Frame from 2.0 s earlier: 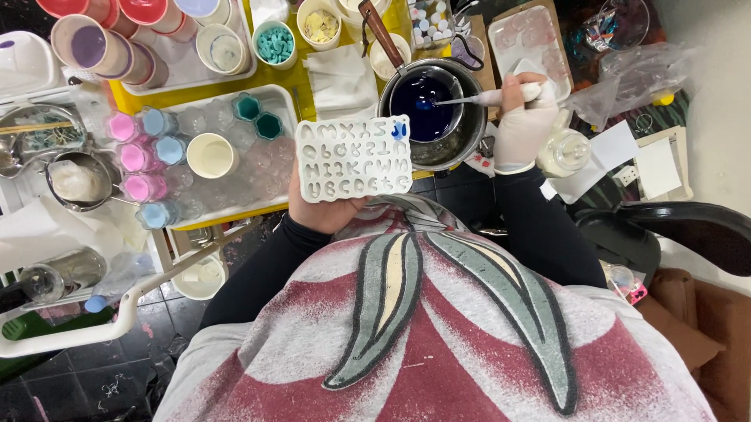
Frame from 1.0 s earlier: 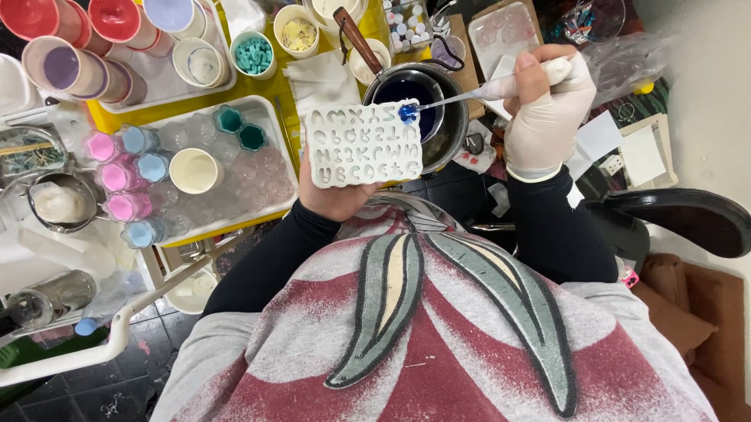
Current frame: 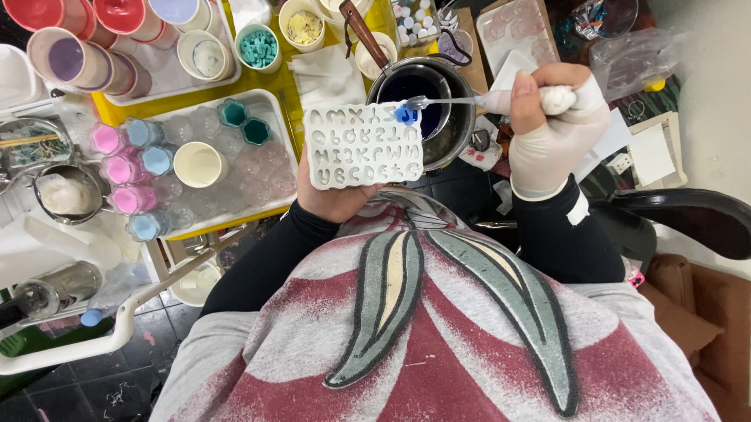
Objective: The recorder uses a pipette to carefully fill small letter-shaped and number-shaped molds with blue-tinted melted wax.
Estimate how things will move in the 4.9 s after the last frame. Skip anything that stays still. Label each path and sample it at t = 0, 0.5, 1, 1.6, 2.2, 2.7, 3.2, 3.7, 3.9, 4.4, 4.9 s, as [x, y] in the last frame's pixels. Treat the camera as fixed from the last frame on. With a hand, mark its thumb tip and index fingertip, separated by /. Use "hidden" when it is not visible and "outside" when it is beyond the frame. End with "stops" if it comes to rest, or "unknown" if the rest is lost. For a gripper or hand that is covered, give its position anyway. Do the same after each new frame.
small metal spoon with white wrapped handle: [487, 101] [477, 118] [459, 138] [458, 140] [483, 135] [442, 160] [441, 159] [450, 151] [452, 152] [448, 155] [458, 149]
left hand: [309, 125]/[370, 112] [307, 124]/[367, 110] [308, 127]/[369, 114] [307, 128]/[366, 115] [303, 127]/[362, 110] [296, 129]/[356, 108] stops
right hand: [525, 79]/[526, 95] [510, 113]/[520, 122] [468, 145]/[482, 152] [473, 151]/[489, 158] [513, 154]/[527, 150] [454, 185]/[456, 180] [455, 184]/[452, 179] [464, 176]/[462, 170] [464, 175]/[464, 169] [462, 180]/[465, 177] [481, 161]/[487, 159]

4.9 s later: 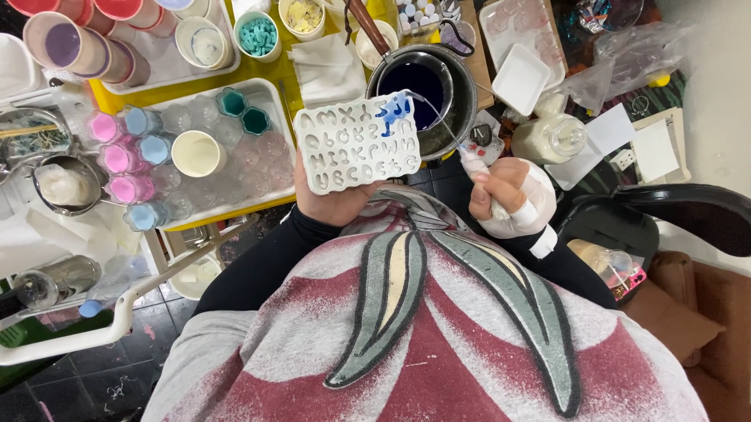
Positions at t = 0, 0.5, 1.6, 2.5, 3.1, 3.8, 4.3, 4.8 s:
small metal spoon with white wrapped handle: [465, 152] [484, 118] [500, 98] [490, 112] [472, 134] [464, 131] [469, 137] [462, 108]
right hand: [488, 165]/[494, 164] [505, 135]/[508, 138] [549, 83]/[542, 89] [536, 102]/[531, 108] [505, 129]/[506, 137] [488, 141]/[494, 150] [490, 152]/[497, 162] [480, 100]/[479, 103]

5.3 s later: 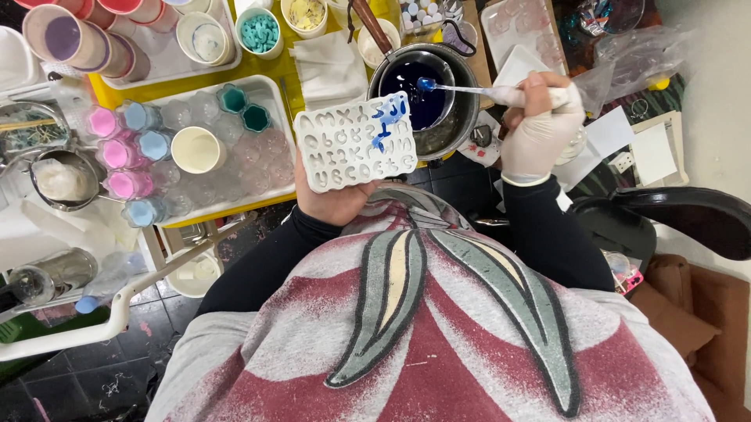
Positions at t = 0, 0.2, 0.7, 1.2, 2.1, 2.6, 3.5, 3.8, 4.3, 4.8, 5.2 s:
white silicone alphabet mold: [354, 142] [358, 140] [361, 142] [363, 144] [363, 145] [361, 146] [361, 149] [358, 149] [359, 150] [350, 152] [330, 155]
small metal spoon with white wrapped handle: [490, 91] [506, 93] [471, 129] [446, 154] [464, 160] [446, 161] [467, 142] [452, 154] [434, 165] [444, 126] [430, 100]
left hand: [301, 131]/[359, 112] [305, 130]/[361, 111] [307, 130]/[365, 109] [308, 131]/[367, 114] [310, 132]/[368, 114] [309, 133]/[364, 116] [304, 136]/[364, 119] [305, 137]/[364, 120] [304, 139]/[362, 120] [292, 141]/[355, 121] [275, 149]/[330, 123]
right hand: [536, 78]/[532, 80] [557, 79]/[550, 82] [499, 124]/[499, 131] [455, 171]/[458, 175] [469, 173]/[478, 181] [451, 184]/[455, 185] [517, 133]/[508, 140] [489, 165]/[497, 172] [455, 180]/[462, 182] [480, 115]/[492, 121] [461, 93]/[467, 82]

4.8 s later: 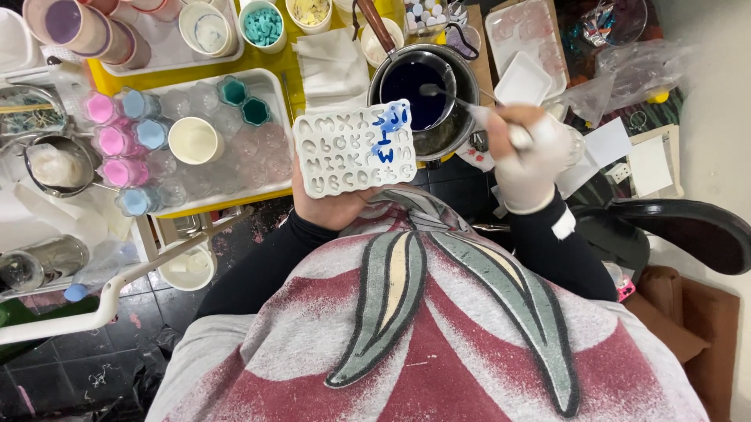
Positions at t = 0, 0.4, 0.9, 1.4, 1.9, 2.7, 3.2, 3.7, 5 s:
white silicone alphabet mold: [354, 149] [334, 151] [302, 157] [248, 171] [283, 165] [318, 162] [346, 164] stops
small metal spoon with white wrapped handle: [473, 111] [450, 93] [554, 71] stops
long thin metal spatula with ball end: hidden hidden hidden hidden hidden hidden [525, 105] [507, 118] [497, 95]
left hand: [297, 135]/[361, 118] [279, 143]/[336, 119] [248, 159]/[296, 124] [192, 184]/[232, 139] [222, 163]/[274, 131] [260, 148]/[316, 123] [285, 135]/[350, 122] stops
right hand: [487, 116]/[498, 122] [467, 94]/[473, 83] [529, 67]/[541, 54] [368, 184]/[370, 178] [373, 176]/[368, 173] [545, 181]/[544, 155] [636, 100]/[593, 86] [578, 127]/[567, 103] [590, 78]/[559, 84]

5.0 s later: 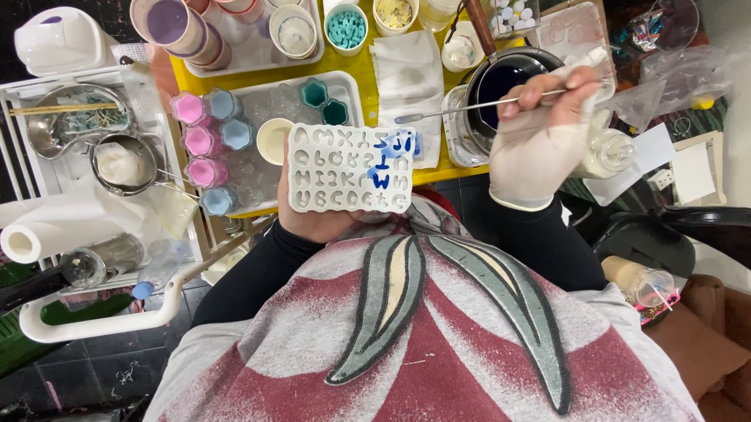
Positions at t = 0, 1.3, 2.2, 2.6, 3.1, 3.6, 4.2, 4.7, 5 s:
white silicone alphabet mold: [350, 168] [320, 162] [325, 159] [325, 160] [326, 164] [324, 164] [324, 165] [326, 160] [333, 160]
small metal spoon with white wrapped handle: [561, 74] [561, 74] [561, 74] [561, 74] [428, 86] [427, 74] [425, 83] [445, 80] [463, 83]
long thin metal spatula with ball end: [499, 102] [473, 127] [518, 122] [558, 121] [507, 69] [509, 50] [510, 55] [523, 65] [554, 60]
left hand: [285, 138]/[353, 126] [257, 141]/[324, 123] [264, 137]/[330, 121] [264, 138]/[330, 122] [265, 141]/[332, 126] [262, 143]/[330, 128] [262, 144]/[326, 127] [264, 137]/[334, 122] [271, 136]/[339, 121]
right hand: [596, 85]/[564, 91] [483, 135]/[480, 138] [603, 122]/[568, 118] [655, 124]/[620, 116] [472, 83]/[486, 51] [475, 53]/[483, 54] [475, 72]/[485, 57] [503, 62]/[501, 58] [529, 59]/[527, 56]

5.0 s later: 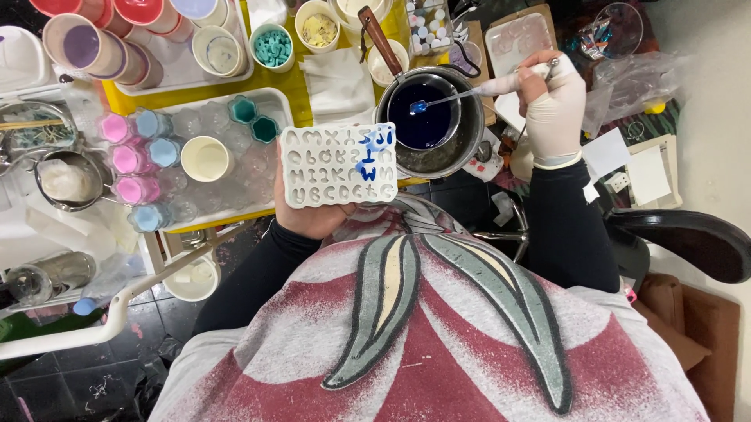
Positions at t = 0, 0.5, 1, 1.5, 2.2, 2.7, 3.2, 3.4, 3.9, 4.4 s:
white silicone alphabet mold: [339, 165] [368, 161] [370, 159] [368, 161] [366, 160] [365, 160] [365, 159] [364, 157] [354, 162] [357, 159]
small metal spoon with white wrapped handle: [485, 88] [525, 98] [510, 110] [508, 108] [498, 103] [502, 106] [517, 102] [535, 99] [477, 119] [507, 101]
long thin metal spatula with ball end: [549, 70] [588, 104] [575, 114] [574, 114] [571, 113] [575, 117] [582, 119] [593, 126] [524, 110] [575, 100]
left hand: [278, 141]/[345, 127] [311, 136]/[373, 125] [312, 133]/[379, 123] [308, 136]/[376, 125] [306, 138]/[372, 125] [307, 138]/[371, 125] [307, 134]/[374, 122] [305, 133]/[370, 120] [295, 140]/[362, 127] [298, 138]/[362, 122]
right hand: [525, 69]/[524, 66] [577, 73]/[573, 75] [557, 89]/[560, 87] [558, 82]/[564, 76] [551, 82]/[559, 76] [556, 85]/[562, 86] [582, 78]/[581, 75] [602, 77]/[594, 85] [502, 104]/[500, 98] [555, 78]/[551, 74]

